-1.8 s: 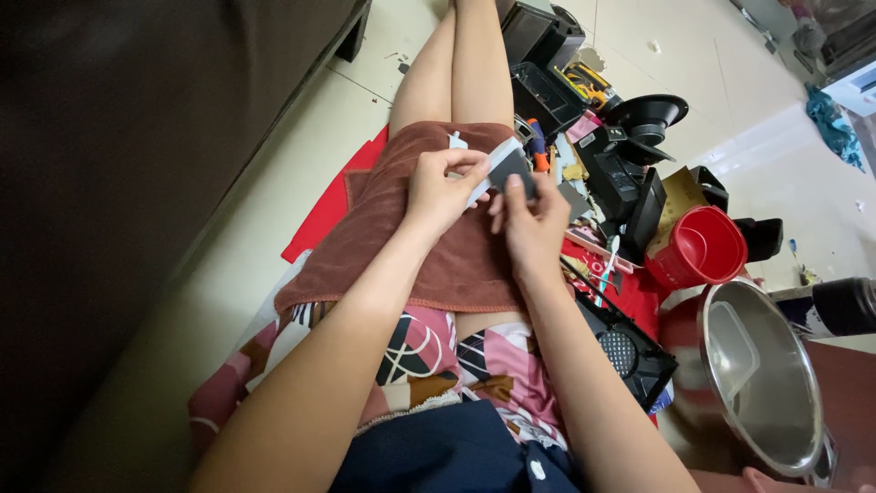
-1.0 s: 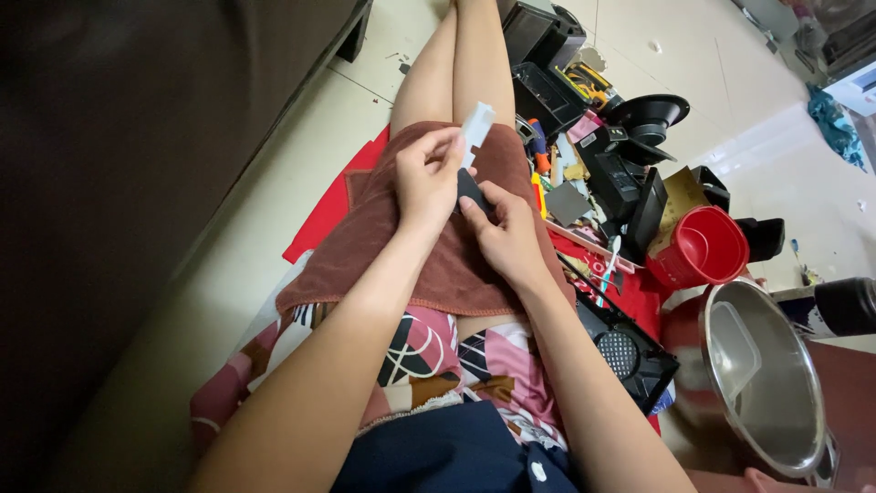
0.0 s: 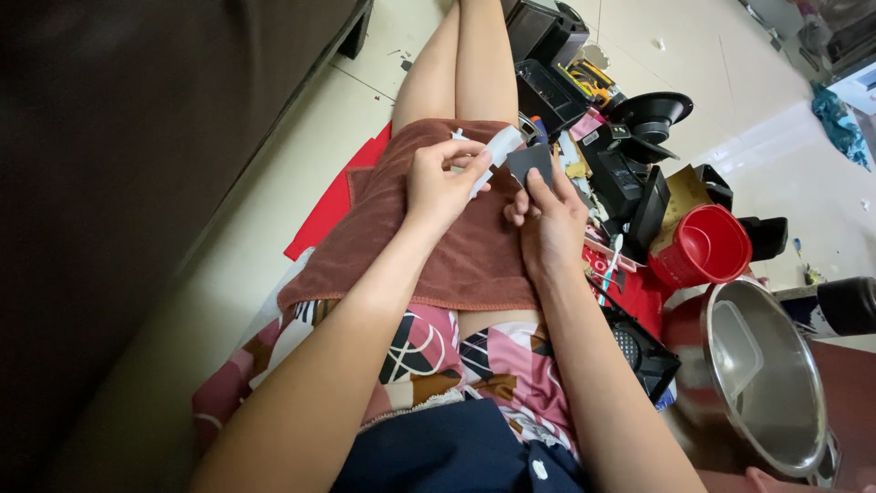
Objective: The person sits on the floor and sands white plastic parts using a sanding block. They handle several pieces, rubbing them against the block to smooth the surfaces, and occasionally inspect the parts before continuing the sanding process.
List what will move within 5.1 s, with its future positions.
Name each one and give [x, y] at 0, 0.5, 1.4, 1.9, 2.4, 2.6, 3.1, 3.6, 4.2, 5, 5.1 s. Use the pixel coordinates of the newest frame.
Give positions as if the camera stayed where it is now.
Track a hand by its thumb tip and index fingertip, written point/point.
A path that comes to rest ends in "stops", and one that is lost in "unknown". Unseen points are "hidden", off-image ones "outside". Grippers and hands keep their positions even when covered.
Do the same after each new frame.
white notched plastic strip: [490, 159] [479, 176] [507, 171] [478, 179] [496, 182] [487, 182] [494, 183] [489, 176] [498, 174] [484, 182] [490, 184]
yellow-backed sandpaper piece: [530, 166] [516, 162] [501, 179] [504, 177] [533, 172] [514, 174] [526, 175] [499, 179] [499, 181] [507, 178] [520, 174]
left hand: [488, 154]/[486, 147] [481, 161]/[473, 153] [486, 201]/[481, 158] [485, 203]/[486, 168] [495, 202]/[494, 179] [490, 203]/[493, 180] [492, 202]/[496, 181] [483, 202]/[491, 174] [486, 202]/[492, 177] stops
right hand: [534, 167]/[538, 148] [530, 170]/[533, 163] [507, 176]/[534, 170] [510, 176]/[535, 165] [548, 172]/[551, 166] [526, 175]/[546, 162] [541, 174]/[543, 168] [512, 178]/[541, 160] [508, 178]/[536, 164] [520, 175]/[540, 166] [535, 174]/[541, 170]

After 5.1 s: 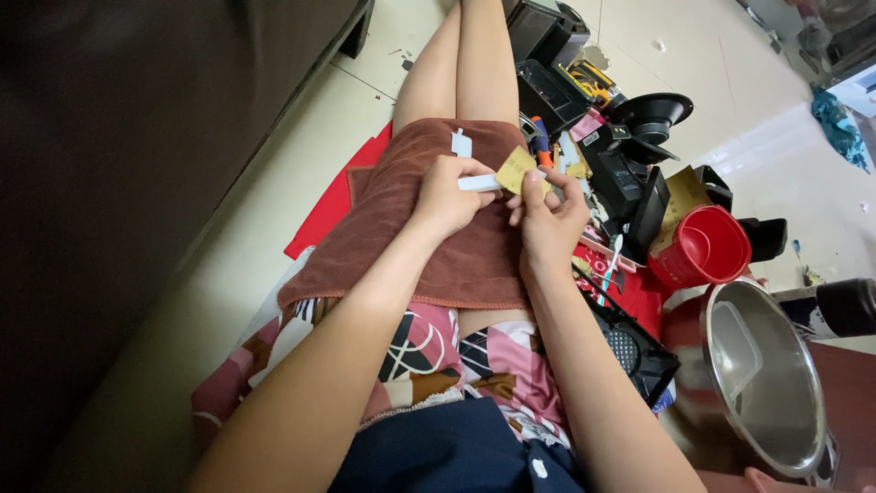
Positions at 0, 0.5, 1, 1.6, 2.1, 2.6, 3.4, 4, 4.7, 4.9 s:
white notched plastic strip: [491, 182] [501, 167] [502, 163] [496, 158] [475, 188] [481, 195] [480, 216] [467, 149] [434, 141] [415, 96]
yellow-backed sandpaper piece: [521, 173] [502, 177] [502, 181] [475, 186] [497, 175] [520, 169] [515, 171] [471, 188] [472, 199] [459, 210]
left hand: [492, 200]/[496, 179] [497, 202]/[504, 162] [486, 154]/[485, 146] [460, 135]/[477, 140] [477, 130]/[487, 145] [504, 144]/[497, 152] [516, 194]/[504, 158] [472, 132]/[466, 126] [422, 110]/[434, 114] [406, 90]/[408, 89]
right hand: [536, 172]/[542, 169] [511, 178]/[543, 154] [511, 177]/[549, 142] [472, 192]/[542, 137] [495, 177]/[532, 149] [522, 170]/[528, 168] [519, 171]/[531, 159] [465, 191]/[481, 160] [464, 200]/[476, 181] [457, 208]/[463, 210]

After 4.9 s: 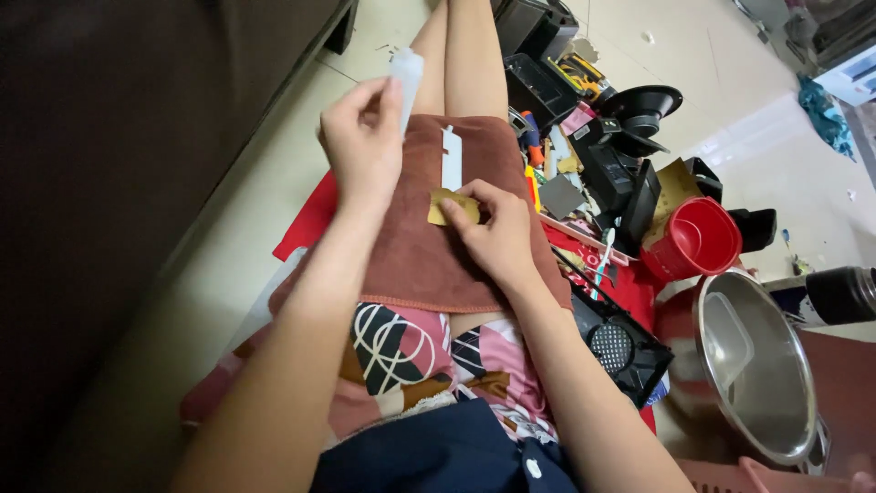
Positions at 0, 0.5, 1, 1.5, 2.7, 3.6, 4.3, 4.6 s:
white notched plastic strip: [404, 93] [388, 178] [398, 152] [346, 150] [397, 171] [400, 187] [454, 143] [512, 194]
yellow-backed sandpaper piece: [452, 208] [457, 205] [451, 204] [451, 204] [450, 206] [452, 210] [484, 202] [484, 202]
left hand: [394, 87]/[397, 85] [434, 173]/[425, 148] [400, 138]/[382, 133] [351, 164]/[341, 170] [388, 181]/[382, 175] [412, 195]/[387, 179] [477, 130]/[460, 133] [518, 157]/[524, 183]
right hand: [449, 206]/[456, 208] [449, 201]/[450, 205] [448, 203]/[450, 207] [447, 200]/[449, 205] [444, 205]/[447, 208] [449, 214]/[458, 216] [519, 180]/[516, 192] [554, 176]/[542, 187]

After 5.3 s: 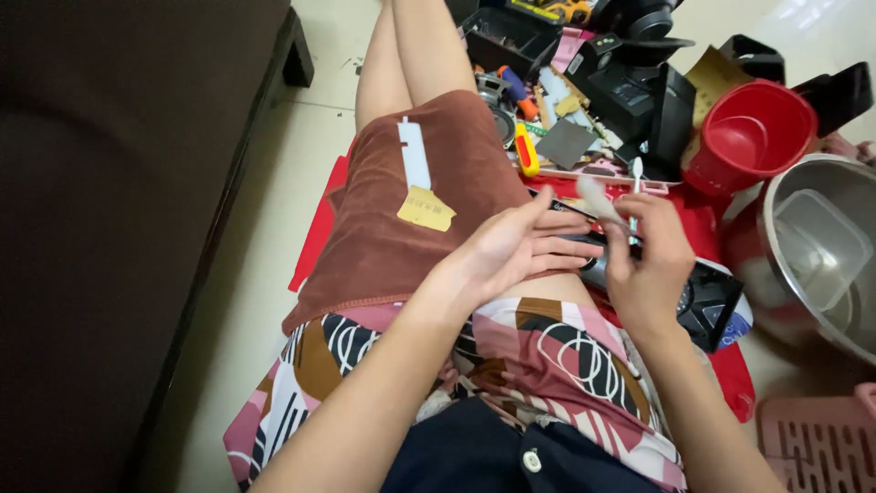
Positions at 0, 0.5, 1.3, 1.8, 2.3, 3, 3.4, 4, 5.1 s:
white notched plastic strip: [604, 205] [600, 210] [594, 214] [590, 215] [589, 217] [592, 216] [591, 218] stops
white notched plastic strip: [413, 155] [413, 155] [413, 155] [413, 155] [413, 155] [413, 155] [413, 155] [413, 155] [398, 142]
left hand: [545, 188]/[581, 222] [526, 173]/[579, 196] [530, 177]/[579, 201] [531, 179]/[577, 202] [532, 184]/[580, 204] [539, 186]/[581, 206] [541, 186]/[583, 208] [430, 121]/[491, 169] [412, 167]/[380, 163]
right hand: [605, 216]/[609, 206] [614, 218]/[608, 209] [612, 229]/[607, 213] [594, 242]/[608, 204] [591, 244]/[605, 212] [594, 221]/[586, 214] [592, 221]/[592, 204] [440, 158]/[440, 172] [408, 191]/[408, 188]

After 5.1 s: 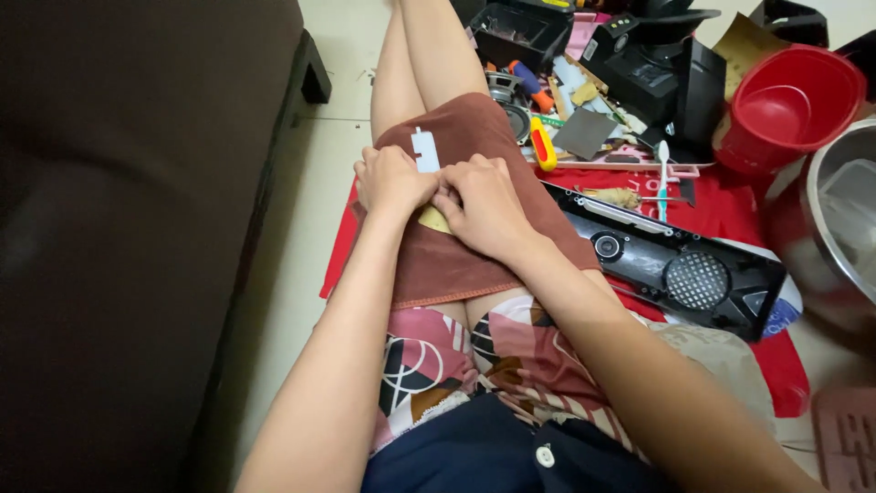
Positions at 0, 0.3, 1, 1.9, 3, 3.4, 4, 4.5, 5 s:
white notched plastic strip: [426, 156] [413, 153] [456, 152] [456, 169] [465, 179] [468, 147] [404, 148] [468, 133] [487, 149]
yellow-backed sandpaper piece: [435, 218] [437, 197] [460, 177] [471, 159] [476, 155] [520, 142] [459, 172] [463, 174] [475, 155]
left hand: [441, 180]/[410, 179] [405, 169]/[399, 163] [421, 162]/[445, 170] [414, 159]/[459, 185] [430, 157]/[463, 195] [449, 154]/[405, 145] [421, 159]/[429, 147] [438, 162]/[468, 179] [462, 177]/[478, 185]
right hand: [439, 204]/[439, 201] [437, 173]/[435, 175] [451, 177]/[482, 117] [468, 144]/[486, 123] [480, 139]/[502, 140] [535, 117]/[528, 130] [459, 165]/[466, 151] [454, 160]/[469, 151] [482, 148]/[513, 85]

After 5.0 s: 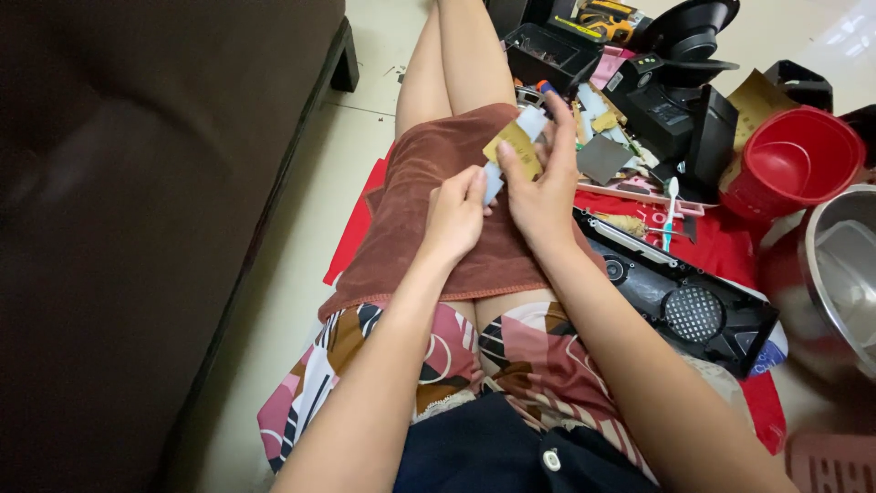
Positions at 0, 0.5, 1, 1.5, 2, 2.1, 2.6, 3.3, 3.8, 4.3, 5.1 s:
white notched plastic strip: [512, 153] [506, 178] [513, 184] [472, 153] [474, 143] [470, 146] [457, 137] [502, 156] [505, 159] [499, 159] [479, 154]
yellow-backed sandpaper piece: [513, 149] [549, 149] [559, 153] [540, 145] [497, 158] [494, 162] [483, 179] [535, 153] [539, 155] [530, 157] [504, 173]
left hand: [482, 177]/[495, 188] [489, 171]/[498, 195] [505, 177]/[510, 195] [441, 159]/[468, 171] [450, 160]/[470, 159] [455, 159]/[472, 160] [448, 150]/[458, 146] [482, 170]/[486, 168] [485, 175]/[492, 175] [484, 174]/[491, 175] [473, 162]/[480, 163]
right hand: [507, 151]/[547, 95] [553, 129]/[550, 141] [562, 137]/[562, 143] [542, 130]/[547, 128] [497, 158]/[499, 152] [490, 159]/[490, 153] [475, 176]/[469, 171] [532, 144]/[524, 144] [539, 140]/[529, 141] [525, 146]/[516, 145] [497, 166]/[489, 164]

